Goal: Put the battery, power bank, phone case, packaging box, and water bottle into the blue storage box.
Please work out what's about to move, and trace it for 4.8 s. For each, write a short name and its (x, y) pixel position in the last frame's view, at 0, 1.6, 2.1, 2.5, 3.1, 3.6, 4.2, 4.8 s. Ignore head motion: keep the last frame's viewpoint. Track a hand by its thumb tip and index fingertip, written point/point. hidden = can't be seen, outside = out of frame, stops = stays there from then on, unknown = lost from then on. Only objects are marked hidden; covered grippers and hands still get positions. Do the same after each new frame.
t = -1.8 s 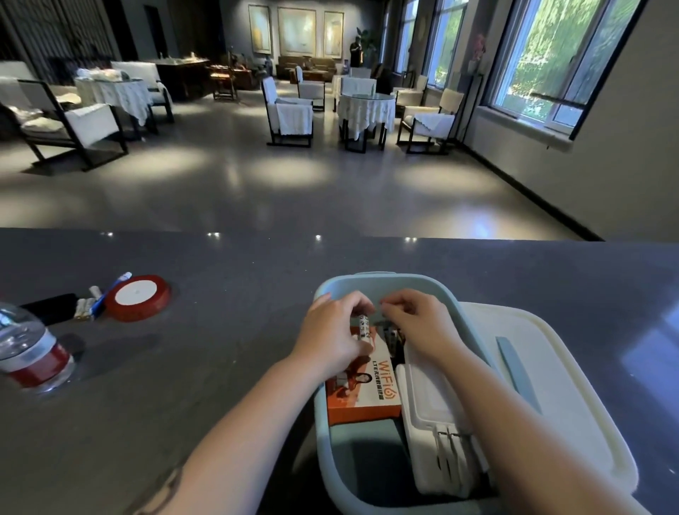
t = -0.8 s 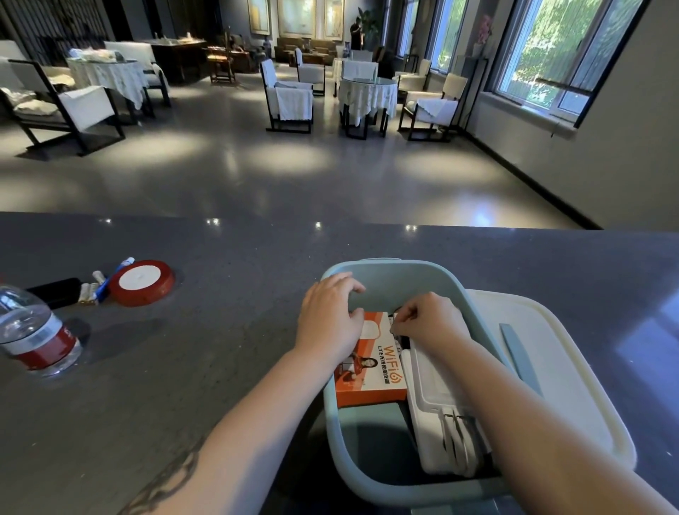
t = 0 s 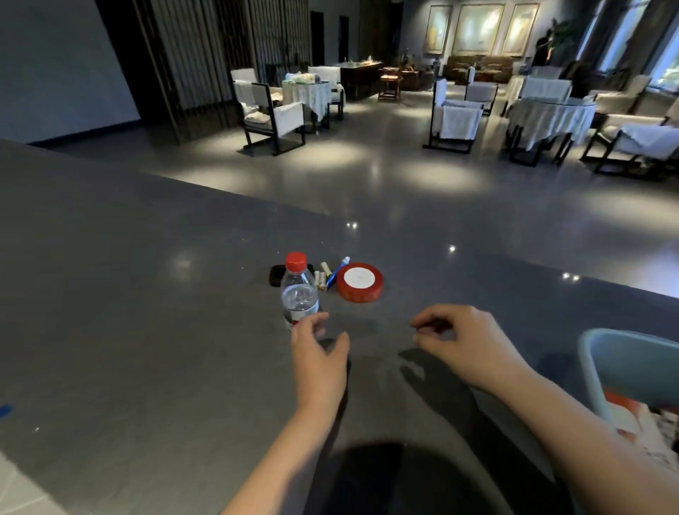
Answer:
red tape roll: (360, 281) (378, 301) (605, 371) outside outside outside outside outside
black rectangular device: (279, 275) (257, 280) (423, 300) (656, 387) (625, 406) (632, 415) (617, 405) (610, 412)
left hand: (343, 335)/(331, 317) (266, 287)/(246, 268) (465, 338)/(425, 285) outside/(674, 369) (667, 438)/(605, 402) outside/(640, 401) (644, 438)/(617, 406) (568, 378)/(572, 356)
right hand: (414, 337)/(408, 324) (359, 318)/(402, 290) (559, 393)/(624, 334) outside outside outside outside (638, 396)/(628, 363)

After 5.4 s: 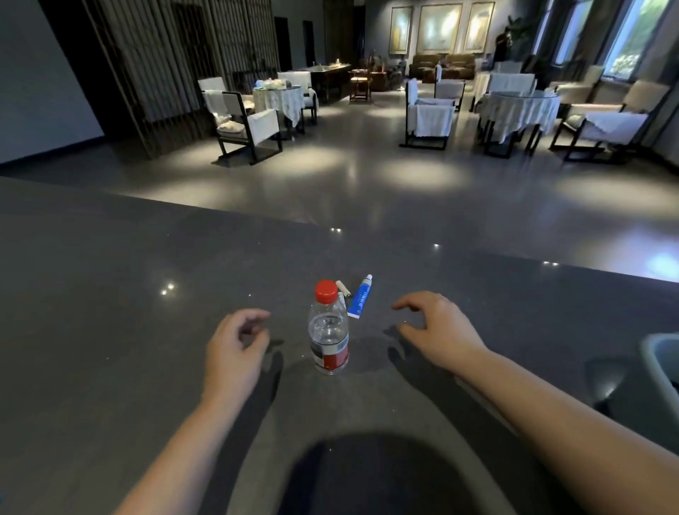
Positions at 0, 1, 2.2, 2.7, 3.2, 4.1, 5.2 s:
white battery: hidden (331, 304) outside outside outside hidden hidden
white battery: hidden (344, 304) outside outside outside hidden hidden
left hand: (262, 336)/(270, 317) (336, 309)/(333, 290) outside outside outside outside (304, 306)/(304, 293)
right hand: (402, 326)/(392, 305) (344, 306)/(344, 290) outside outside outside outside (367, 312)/(374, 299)

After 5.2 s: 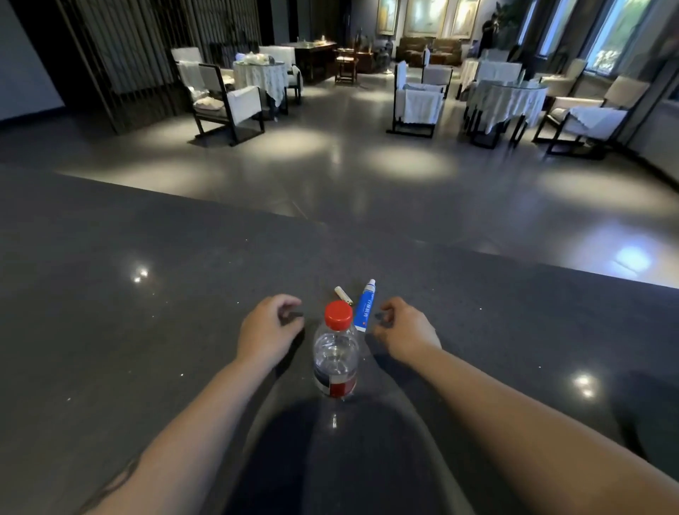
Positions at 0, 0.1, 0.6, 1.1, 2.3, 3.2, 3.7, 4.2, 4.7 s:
water bottle with red cap: (336, 354) (336, 354) (336, 354) (336, 354) (336, 354) (336, 354) (336, 354) (376, 366) outside
small blue tube: (365, 305) (365, 305) (365, 303) (372, 313) outside outside outside stops
white battery: (343, 295) (343, 295) (339, 305) (265, 321) outside outside stops
left hand: (302, 321)/(302, 306) (327, 314)/(322, 295) (345, 307)/(343, 295) (276, 326)/(269, 309) outside (655, 464)/(669, 439) (344, 417)/(319, 382) (386, 393)/(371, 351) outside
right hand: (375, 328)/(381, 311) (362, 316)/(380, 307) (373, 322)/(379, 315) (379, 333)/(386, 333) outside outside (414, 412)/(415, 362) (384, 336)/(404, 320) outside

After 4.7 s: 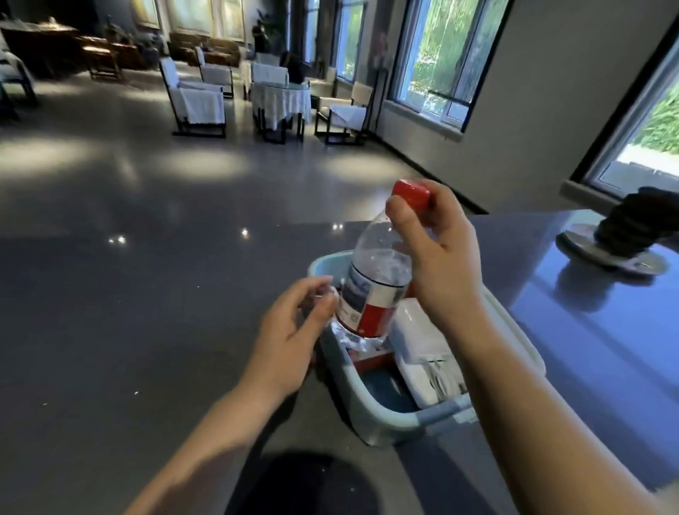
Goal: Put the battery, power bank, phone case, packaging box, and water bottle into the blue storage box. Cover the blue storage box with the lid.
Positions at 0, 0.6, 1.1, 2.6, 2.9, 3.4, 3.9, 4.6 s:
blue storage box: (398, 356) (398, 356) (405, 346) (277, 334) (272, 333) (275, 333) (310, 399) (310, 399)
white lid with blue handle: (515, 334) (515, 334) (515, 334) (515, 334) (483, 326) (475, 326) (460, 283) (309, 316)
water bottle with red cap: (379, 274) (395, 365) (406, 334) (406, 334) (406, 334) (406, 334) (406, 334) hidden
left hand: (336, 298)/(337, 283) (347, 317)/(353, 295) (330, 273)/(337, 254) (421, 317)/(410, 288) (412, 321)/(404, 290) (414, 322)/(404, 290) (352, 301)/(354, 285) (230, 302)/(240, 278)
right hand: (389, 202)/(395, 193) (354, 307)/(361, 299) (404, 390)/(387, 374) (418, 325)/(407, 304) (459, 326)/(465, 304) (457, 306)/(467, 308) (459, 257)/(454, 250) (299, 300)/(287, 289)

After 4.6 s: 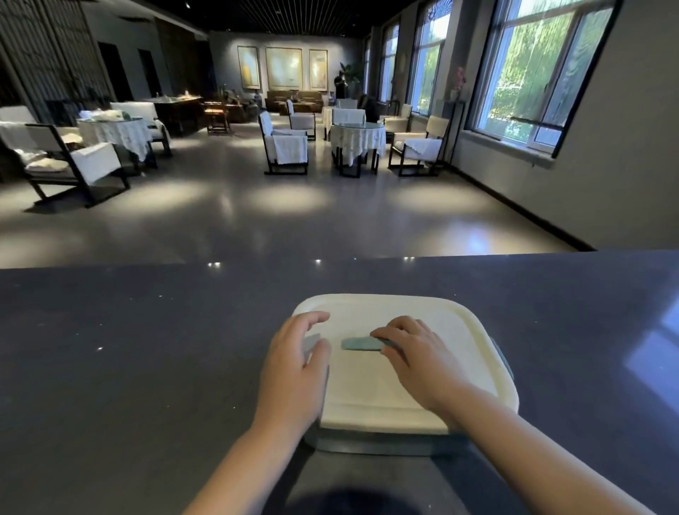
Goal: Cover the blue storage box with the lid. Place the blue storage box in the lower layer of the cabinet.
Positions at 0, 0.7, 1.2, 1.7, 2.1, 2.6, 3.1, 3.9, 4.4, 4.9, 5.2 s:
blue storage box: (387, 437) (387, 437) (387, 437) (387, 437) (387, 437) (387, 437) (387, 437) (389, 441) (381, 439) (381, 450) (384, 504)
white lid with blue handle: (403, 361) (386, 358) (385, 359) (391, 357) (403, 358) (400, 358) (400, 357) (398, 359) (395, 358) (394, 370) (415, 419)
left hand: (324, 336)/(334, 315) (430, 343)/(424, 316) (429, 343)/(424, 317) (405, 337)/(408, 316) (322, 354)/(286, 333) (323, 356)/(295, 334) (323, 355)/(288, 327) (319, 351)/(293, 327) (305, 334)/(299, 318) (317, 333)/(306, 317) (354, 348)/(348, 325)
right hand: (383, 339)/(370, 327) (463, 349)/(484, 354) (466, 349)/(497, 335) (453, 349)/(453, 328) (343, 353)/(342, 319) (345, 354)/(343, 320) (345, 354)/(344, 320) (410, 350)/(404, 333) (463, 347)/(478, 322) (485, 356)/(496, 337) (541, 458)/(571, 439)

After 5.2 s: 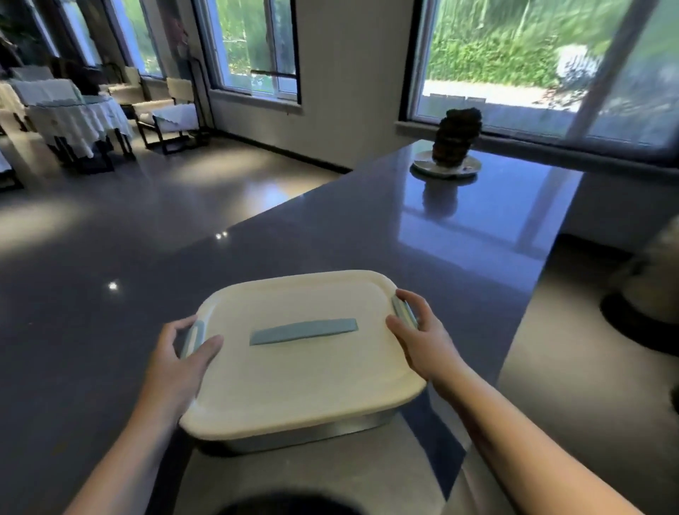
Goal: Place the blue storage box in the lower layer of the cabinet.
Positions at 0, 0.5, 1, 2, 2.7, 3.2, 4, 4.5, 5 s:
blue storage box: (313, 432) (474, 511) hidden hidden hidden hidden hidden hidden hidden
white lid with blue handle: (304, 348) (553, 439) hidden hidden hidden hidden hidden hidden hidden
left hand: (220, 333)/(201, 317) (450, 351)/(438, 318) outside unknown
right hand: (387, 314)/(395, 291) outside unknown

